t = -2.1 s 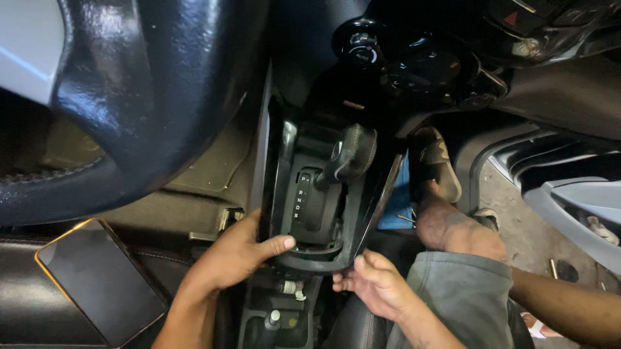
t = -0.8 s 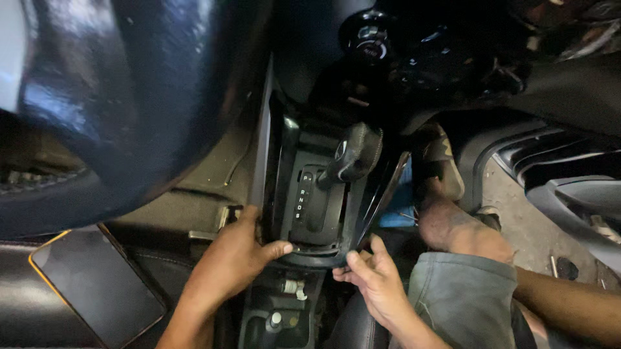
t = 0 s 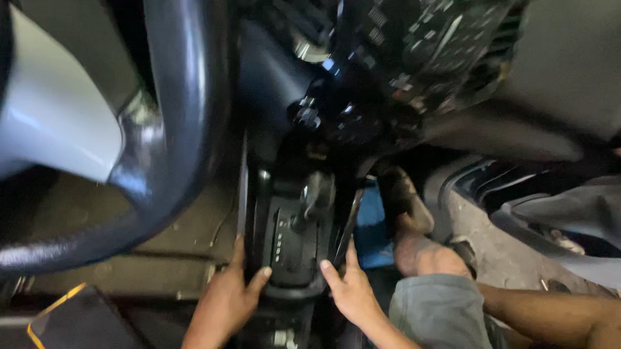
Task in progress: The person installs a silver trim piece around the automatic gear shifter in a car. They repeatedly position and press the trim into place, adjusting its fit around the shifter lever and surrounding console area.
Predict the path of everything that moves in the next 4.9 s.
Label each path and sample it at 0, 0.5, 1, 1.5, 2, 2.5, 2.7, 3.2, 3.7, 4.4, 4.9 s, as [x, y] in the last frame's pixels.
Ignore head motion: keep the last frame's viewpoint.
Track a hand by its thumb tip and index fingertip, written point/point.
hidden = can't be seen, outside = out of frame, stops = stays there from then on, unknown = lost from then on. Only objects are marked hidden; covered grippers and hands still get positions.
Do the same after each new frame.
black gear shifter console panel: [300, 242] [292, 261] [293, 256] [290, 254] [293, 249] [290, 237] [293, 241] [293, 253] [290, 248] [286, 251] [283, 253]
left hand: [267, 269]/[235, 232] [261, 286]/[224, 260] [258, 282]/[226, 260] [256, 281]/[228, 272] [263, 224]/[237, 227] [259, 227]/[225, 200] [260, 227]/[228, 204] [266, 221]/[226, 201] [265, 213]/[232, 194] [255, 246]/[223, 238] [255, 240]/[220, 231]
right hand: [326, 264]/[351, 233] [326, 224]/[362, 203] [328, 224]/[361, 203] [326, 222]/[359, 201] [324, 226]/[361, 202] [331, 192]/[352, 172] [329, 198]/[352, 183] [342, 187]/[336, 184] [317, 232]/[333, 224] [313, 230]/[330, 223] [310, 229]/[330, 226]

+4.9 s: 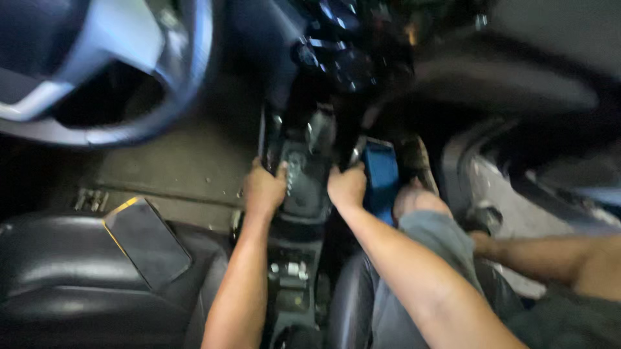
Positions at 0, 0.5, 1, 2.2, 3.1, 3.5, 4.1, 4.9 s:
black gear shifter console panel: [308, 174] [312, 154] [312, 171] [327, 167] [330, 167] [330, 167] [330, 167] [319, 160]
left hand: [285, 164]/[256, 157] [291, 103]/[254, 80] [290, 113]/[259, 85] [308, 219]/[282, 213] [300, 232]/[299, 228] [355, 165]/[360, 187] [350, 166]/[347, 172] [380, 137]/[361, 129]
right hand: [335, 161]/[354, 161] [340, 154]/[372, 136] [352, 131]/[367, 116] [466, 247]/[458, 252] [473, 251]/[466, 256] [470, 254]/[470, 254] [460, 255]/[457, 252] [453, 258]/[449, 260]

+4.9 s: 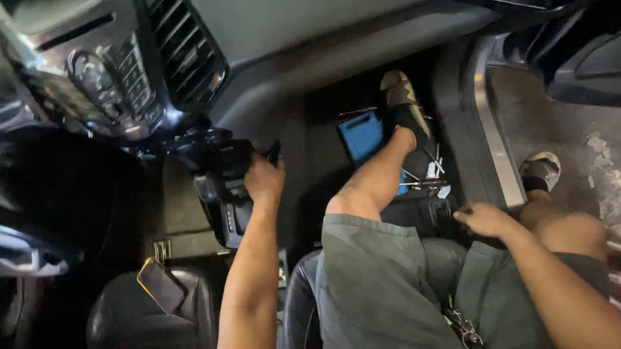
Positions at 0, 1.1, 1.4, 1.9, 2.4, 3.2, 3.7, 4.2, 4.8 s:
silver rectangular shifter trim: hidden outside outside outside outside [178, 261] [175, 256] [190, 248] [206, 248]
left hand: [281, 159]/[261, 161] outside outside outside [150, 337]/[85, 347] [239, 239]/[196, 238] [239, 242]/[195, 233] [243, 223]/[202, 219] [250, 226]/[208, 216]
right hand: [454, 217]/[459, 215] [424, 175]/[429, 165] [369, 190]/[369, 175] [374, 203]/[374, 190] [352, 240]/[349, 225] [421, 229]/[415, 222] [403, 238]/[397, 229] stops

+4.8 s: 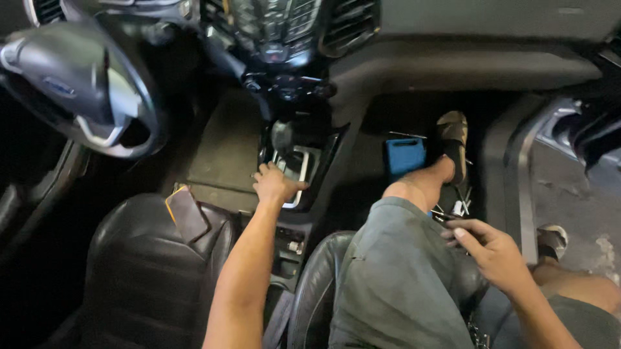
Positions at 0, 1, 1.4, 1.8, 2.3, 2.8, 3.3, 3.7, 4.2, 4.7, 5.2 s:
silver rectangular shifter trim: [290, 178] [295, 170] [298, 167] [301, 168] [297, 170] [297, 167] [294, 171] [296, 168] [289, 171] [285, 172] [280, 166]
left hand: [305, 186]/[270, 165] [314, 176]/[283, 160] [317, 177]/[279, 155] [321, 176]/[285, 155] [317, 180]/[280, 158] [314, 185]/[277, 170] [316, 161]/[280, 155] [319, 160]/[282, 153] [305, 187]/[270, 187] [298, 193]/[265, 191] [297, 180]/[261, 173]
right hand: [459, 232]/[448, 224] [537, 252]/[523, 248] [538, 248]/[525, 247] [536, 247]/[522, 246] [544, 252]/[530, 251] [539, 251]/[525, 251] [525, 254]/[512, 257] [509, 254]/[499, 255] [509, 254]/[498, 256] [471, 209]/[466, 205] [292, 174]/[290, 154]

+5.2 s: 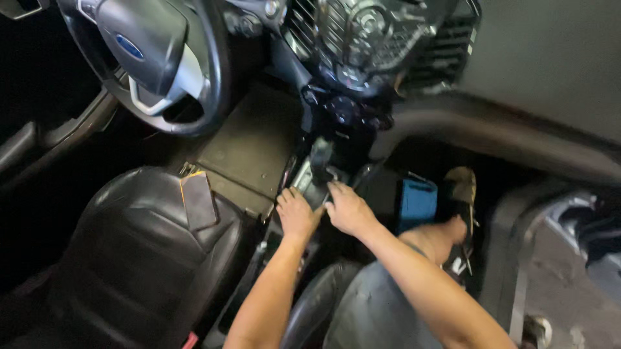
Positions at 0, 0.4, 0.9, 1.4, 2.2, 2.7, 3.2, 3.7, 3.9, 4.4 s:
silver rectangular shifter trim: [314, 190] [305, 195] [305, 190] [310, 189] [309, 191] [311, 189] [313, 196] [306, 194] [312, 177] [303, 178]
left hand: [324, 208]/[292, 189] [315, 196]/[299, 180] [326, 201]/[299, 177] [322, 218]/[285, 200] [317, 222]/[283, 204] [325, 210]/[297, 186] [332, 197]/[305, 173] [329, 195]/[305, 166] [328, 194]/[292, 171] [328, 192]/[294, 176]
right hand: [327, 203]/[330, 183] [322, 194]/[323, 178] [321, 199]/[324, 170] [325, 211]/[325, 167] [324, 210]/[325, 168] [330, 199]/[329, 171] [339, 185]/[332, 164] [337, 183]/[338, 170] [329, 185]/[329, 158] [321, 185]/[308, 159]

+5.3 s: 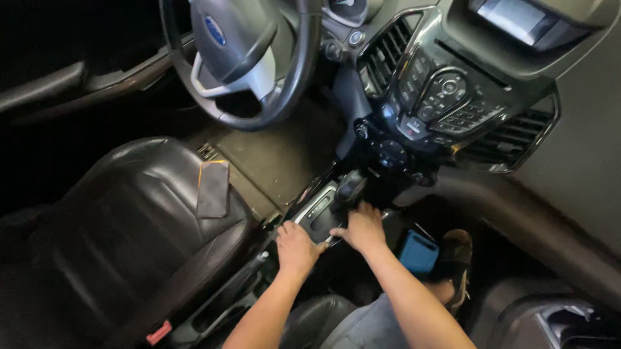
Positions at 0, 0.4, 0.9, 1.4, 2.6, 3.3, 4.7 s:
silver rectangular shifter trim: [321, 216] [325, 220] [325, 221] [326, 225] [325, 225] [330, 227] [325, 224]
left hand: [327, 245]/[300, 228] [327, 255]/[303, 232] [312, 213]/[297, 204] [308, 220]/[307, 204] [312, 233]/[305, 220] [306, 227]/[300, 226] [306, 230]/[300, 231]
right hand: [333, 230]/[349, 207] [336, 234]/[353, 208] [318, 259]/[338, 238] [321, 257]/[337, 236] [353, 225]/[355, 223] [354, 240]/[361, 238] [313, 256]/[323, 238]

